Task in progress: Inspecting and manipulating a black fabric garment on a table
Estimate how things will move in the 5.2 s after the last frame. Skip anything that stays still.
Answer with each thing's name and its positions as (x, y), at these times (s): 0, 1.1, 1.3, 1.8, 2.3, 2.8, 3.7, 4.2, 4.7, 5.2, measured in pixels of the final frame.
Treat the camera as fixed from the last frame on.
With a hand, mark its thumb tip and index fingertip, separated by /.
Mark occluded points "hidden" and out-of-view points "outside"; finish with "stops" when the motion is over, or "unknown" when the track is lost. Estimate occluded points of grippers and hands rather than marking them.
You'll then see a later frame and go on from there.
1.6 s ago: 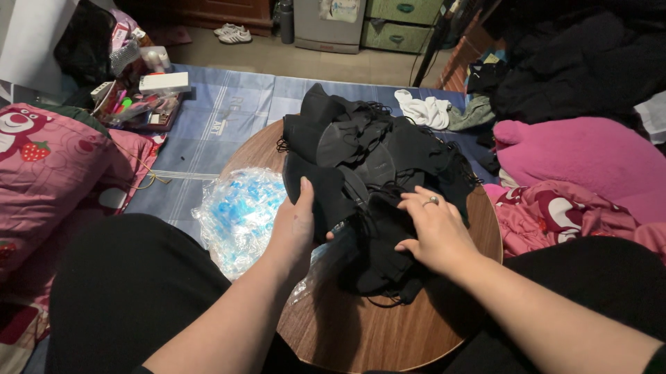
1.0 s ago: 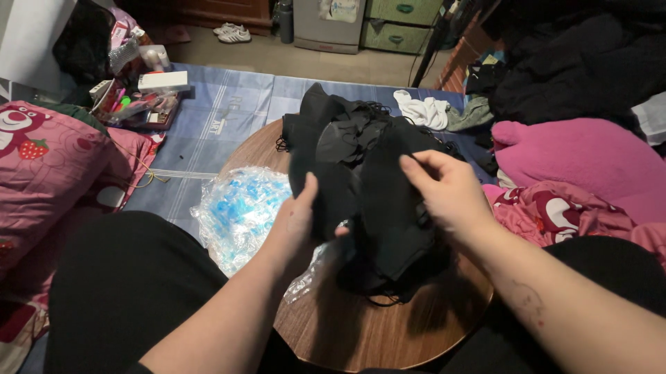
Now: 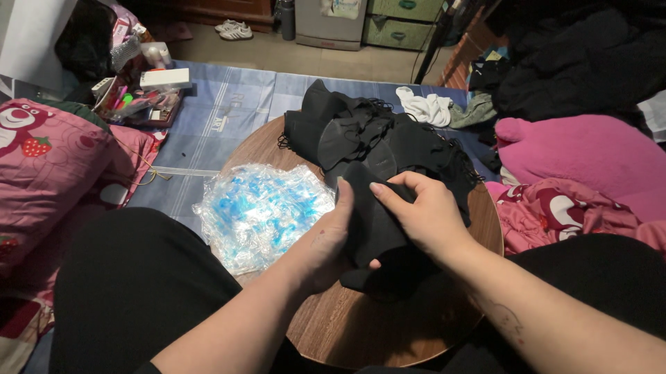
stack of black fabric masks: (364, 218) (360, 207) (336, 189) (311, 186) (310, 186) (343, 204) (371, 219) (374, 217) (376, 229) (376, 222)
black fabric mask: hidden hidden hidden (389, 232) (389, 232) (390, 199) (378, 216) hidden hidden hidden
left hand: (348, 172)/(372, 204) (356, 184)/(358, 214) (315, 168)/(327, 194) (298, 168)/(311, 189) (296, 170)/(310, 191) (349, 183)/(356, 206) (333, 170)/(378, 199) (378, 198)/(382, 215) (389, 214)/(386, 237) (380, 204)/(372, 223)
right hand: (374, 192)/(379, 191) (382, 204)/(381, 195) (380, 208)/(382, 187) (400, 252)/(401, 193) (401, 218)/(407, 205) (396, 172)/(399, 175) (380, 193)/(387, 194) (379, 194)/(386, 197) (381, 206)/(382, 203) (402, 222)/(399, 194)

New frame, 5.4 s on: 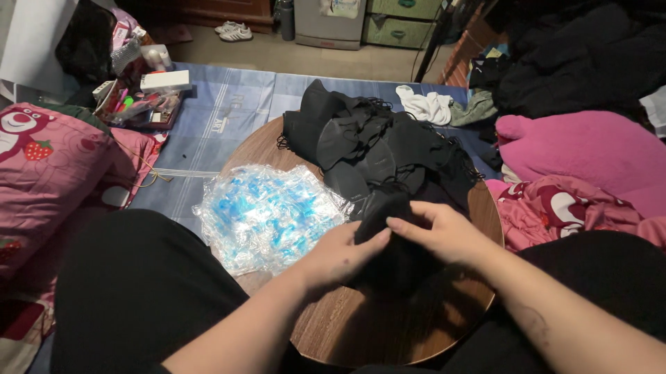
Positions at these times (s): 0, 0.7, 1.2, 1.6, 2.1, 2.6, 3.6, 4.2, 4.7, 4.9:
stack of black fabric masks: (387, 239) (387, 247) (389, 248) (373, 257) (367, 260) (396, 229) (391, 239) (389, 246) (384, 246) (382, 248)
clear plastic bag: hidden hidden hidden (310, 182) (350, 208) (372, 163) (367, 183) (361, 182) (347, 200) (352, 199)
left hand: (400, 236)/(385, 248) (286, 234)/(263, 217) (264, 240)/(264, 240) (303, 193)/(308, 197) (344, 200)/(354, 207) (333, 201)/(315, 188) (330, 196)/(332, 171) (318, 186)/(315, 196) (278, 187)/(294, 191) (281, 190)/(291, 191)
right hand: (391, 228)/(388, 222) (401, 219)/(401, 218) (400, 223)/(401, 221) (377, 258)/(371, 246) (380, 257)/(372, 239) (430, 186)/(421, 183) (422, 207)/(396, 210) (416, 211)/(395, 211) (409, 214)/(394, 212) (406, 218)/(394, 216)

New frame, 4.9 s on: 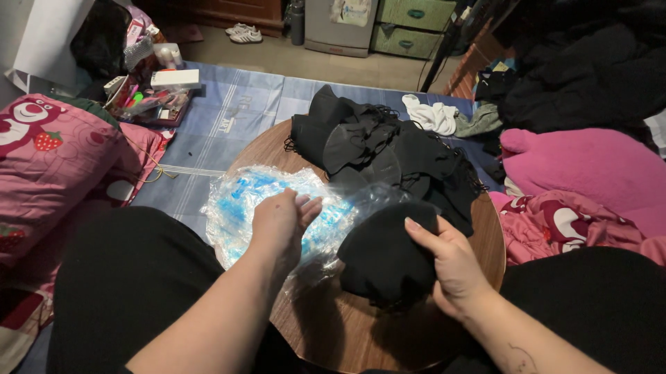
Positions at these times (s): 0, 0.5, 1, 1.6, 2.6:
stack of black fabric masks: (387, 255) (388, 260) (389, 258) (377, 263) (373, 314)
clear plastic bag: (359, 205) (371, 217) (374, 199) (336, 171) (361, 210)
left hand: (290, 192)/(298, 194) (335, 211)/(322, 219) (312, 186)/(316, 208) (348, 197)/(348, 209) (368, 222)/(360, 257)
right hand: (412, 226)/(400, 223) (409, 237)/(397, 225) (408, 228)/(408, 220) (389, 255)/(382, 235) (371, 279)/(374, 235)

